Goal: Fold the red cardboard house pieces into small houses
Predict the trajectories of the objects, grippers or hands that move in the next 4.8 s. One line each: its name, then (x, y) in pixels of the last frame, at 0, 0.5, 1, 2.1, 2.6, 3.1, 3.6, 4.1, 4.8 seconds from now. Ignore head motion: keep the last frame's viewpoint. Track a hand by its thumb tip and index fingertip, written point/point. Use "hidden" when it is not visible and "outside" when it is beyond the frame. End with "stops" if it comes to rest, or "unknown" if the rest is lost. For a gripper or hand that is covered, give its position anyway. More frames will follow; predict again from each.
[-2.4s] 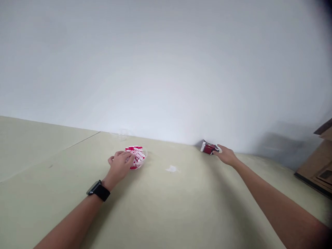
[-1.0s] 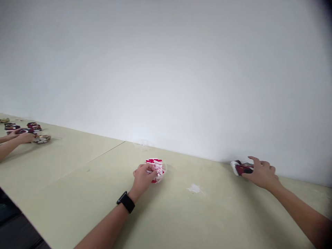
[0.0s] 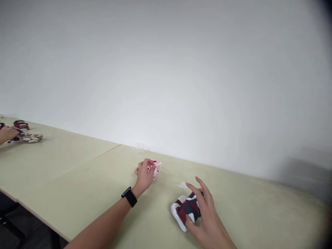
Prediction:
small red house with dark snowy roof: (187, 210) (195, 208) (194, 208) (198, 204) (190, 203) (188, 203) (184, 200) (195, 209) (195, 226)
red and white striped awning piece: (154, 168) (180, 187) (179, 192) (187, 188) (184, 194) (182, 196) (183, 193) (194, 203) (196, 228)
left hand: (154, 166)/(154, 165) (171, 183)/(175, 187) (171, 187)/(175, 192) (183, 188)/(180, 194) (187, 195)/(182, 202) (187, 198)/(179, 203) (186, 198)/(186, 189) (193, 210)/(187, 192) (182, 225)/(175, 198)
right hand: (190, 213)/(187, 186) (191, 213)/(190, 185) (188, 214)/(190, 185) (195, 213)/(197, 184) (194, 217)/(194, 184) (192, 221)/(192, 185) (194, 203)/(188, 186) (189, 206)/(189, 190) (203, 195)/(200, 187)

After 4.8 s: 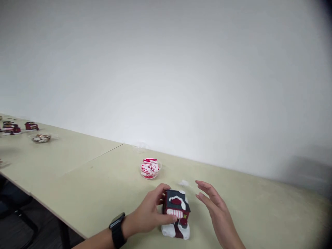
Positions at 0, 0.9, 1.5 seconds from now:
small red house with dark snowy roof: (176, 214) (59, 149) (59, 149)
red and white striped awning piece: (175, 214) (60, 149) (60, 149)
left hand: (177, 219)/(172, 194) (91, 166)/(84, 158) (157, 178)/(156, 167)
right hand: (199, 192)/(197, 184) (198, 196)/(196, 193) (196, 197)/(193, 197)

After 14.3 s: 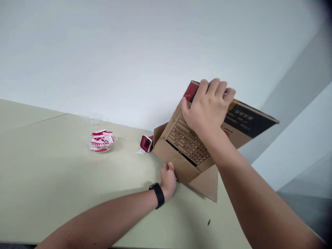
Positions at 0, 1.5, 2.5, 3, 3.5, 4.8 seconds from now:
brown printed cardboard box: (205, 138) (206, 133) (207, 131) (219, 135) (234, 137) (249, 115)
right hand: (189, 98)/(198, 87) (182, 91)/(190, 81) (183, 90)/(192, 84) (258, 102)/(294, 77) unknown

